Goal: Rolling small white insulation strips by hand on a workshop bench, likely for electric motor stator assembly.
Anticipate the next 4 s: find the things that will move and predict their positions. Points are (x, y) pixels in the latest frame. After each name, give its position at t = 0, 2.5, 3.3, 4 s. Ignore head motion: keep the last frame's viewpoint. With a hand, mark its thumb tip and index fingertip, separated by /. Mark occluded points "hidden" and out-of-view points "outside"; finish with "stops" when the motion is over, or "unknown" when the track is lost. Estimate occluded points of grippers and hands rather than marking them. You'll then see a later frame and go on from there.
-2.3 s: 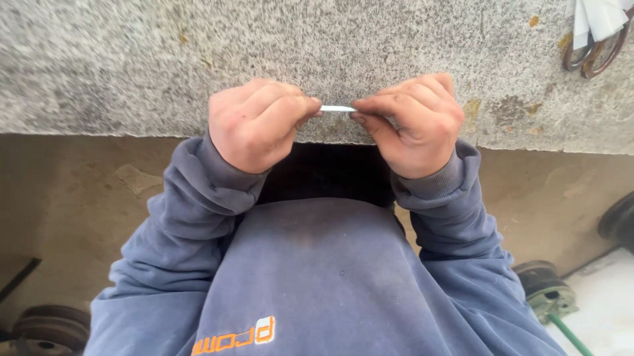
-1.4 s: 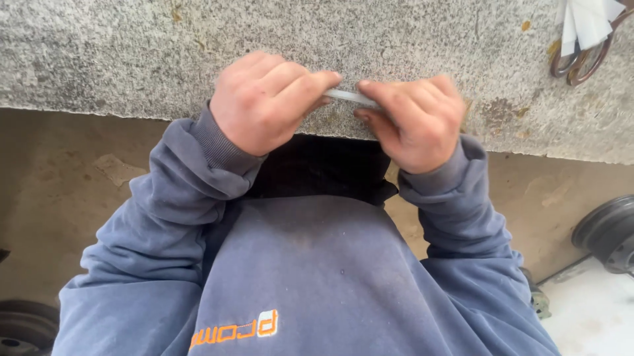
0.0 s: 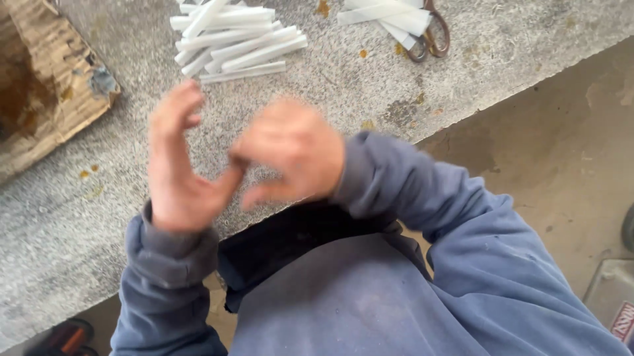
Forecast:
left hand: (240, 153)/(197, 94) (290, 94)/(297, 51) (294, 145)/(281, 156) (258, 170)/(264, 179)

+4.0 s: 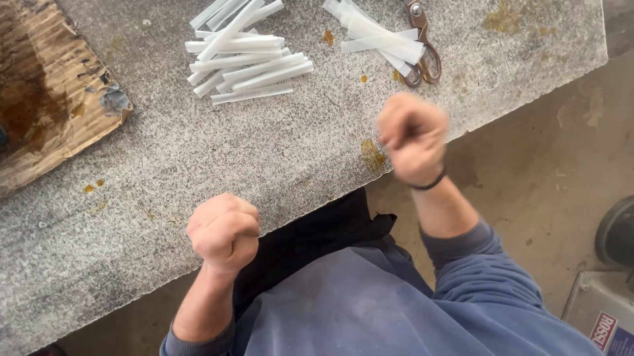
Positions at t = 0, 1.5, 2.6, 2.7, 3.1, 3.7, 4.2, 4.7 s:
left hand: (248, 212)/(254, 222) (319, 300)/(308, 278) (388, 235)/(369, 156) (361, 251)/(337, 161) (318, 260)/(312, 178) (282, 211)/(232, 155) (265, 198)/(258, 178) (254, 197)/(242, 170)
right hand: (393, 129)/(397, 144) (325, 289)/(258, 215) (305, 211)/(312, 202) (276, 203)/(288, 189) (228, 244)/(227, 206) (321, 153)/(311, 91) (391, 36)/(393, 26) (374, 42)/(377, 42)

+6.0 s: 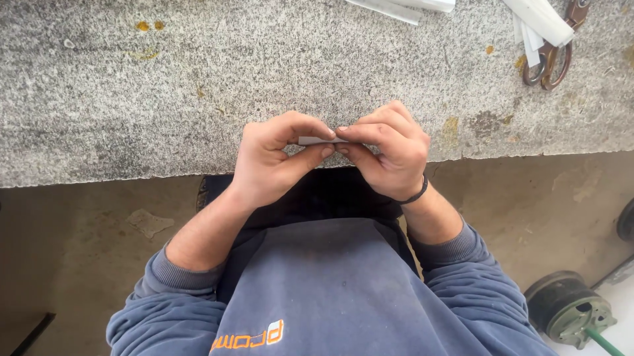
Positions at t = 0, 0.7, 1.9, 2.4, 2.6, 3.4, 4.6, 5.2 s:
white insulation strip: (334, 140) (338, 156) (342, 128) (336, 149) (334, 147) (332, 155) (380, 86) hidden
left hand: (329, 148)/(330, 132) (320, 150)/(320, 150) (338, 160)/(328, 140) (325, 156)/(324, 141) (331, 153)/(329, 140) (316, 152)/(314, 150) (340, 85)/(339, 71) (323, 19)/outside
right hand: (337, 142)/(344, 128) (352, 152)/(355, 147) (356, 140)/(351, 129) (340, 154)/(339, 139) (340, 149)/(341, 137) (347, 152)/(349, 145) (406, 94)/(424, 67) outside

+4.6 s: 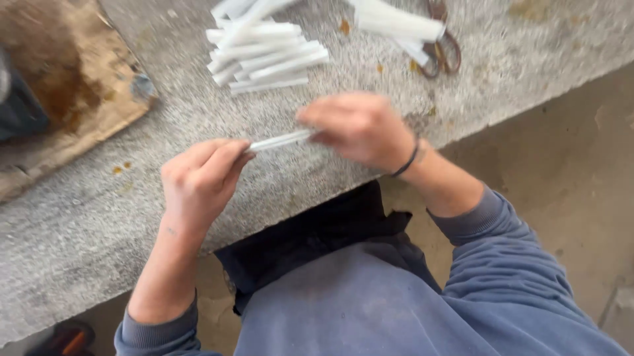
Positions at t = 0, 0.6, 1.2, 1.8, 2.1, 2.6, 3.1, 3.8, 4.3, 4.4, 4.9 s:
white insulation strip: hidden outside (343, 5) (263, 164) (263, 159) (263, 166) (259, 166) (259, 175) (275, 161) (277, 159) (279, 140)
left hand: (252, 152)/(243, 144) (226, 119)/(216, 103) (228, 128)/(221, 114) (256, 168)/(252, 160) (261, 170)/(256, 156) (259, 175)/(251, 163) (258, 171)/(250, 164) (228, 180)/(231, 181) (233, 173)/(236, 174) (241, 175)/(242, 173) (285, 171)/(272, 186)
right hand: (308, 136)/(303, 114) outside (348, 19)/(346, 14) (270, 171)/(261, 155) (271, 166)/(259, 151) (266, 174)/(259, 156) (265, 166)/(257, 157) (278, 163)/(280, 158) (297, 153)/(313, 145) (297, 154)/(319, 143) (282, 148)/(275, 142)

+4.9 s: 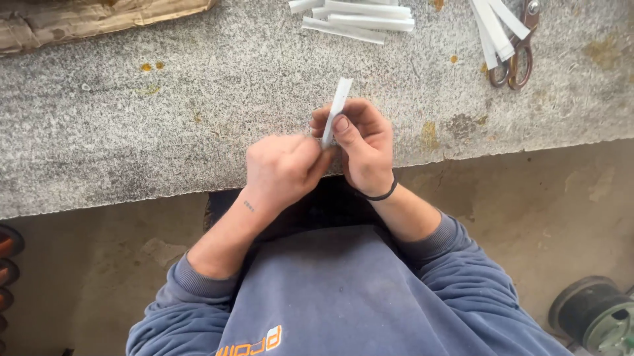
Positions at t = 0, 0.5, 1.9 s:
white insulation strip: (336, 112) (314, 135) (330, 142)
left hand: (328, 147)/(309, 157) (307, 141)/(308, 127) (299, 140)/(298, 140)
right hand: (336, 123)/(330, 113) (320, 140)/(320, 124) (353, 143)/(363, 137)

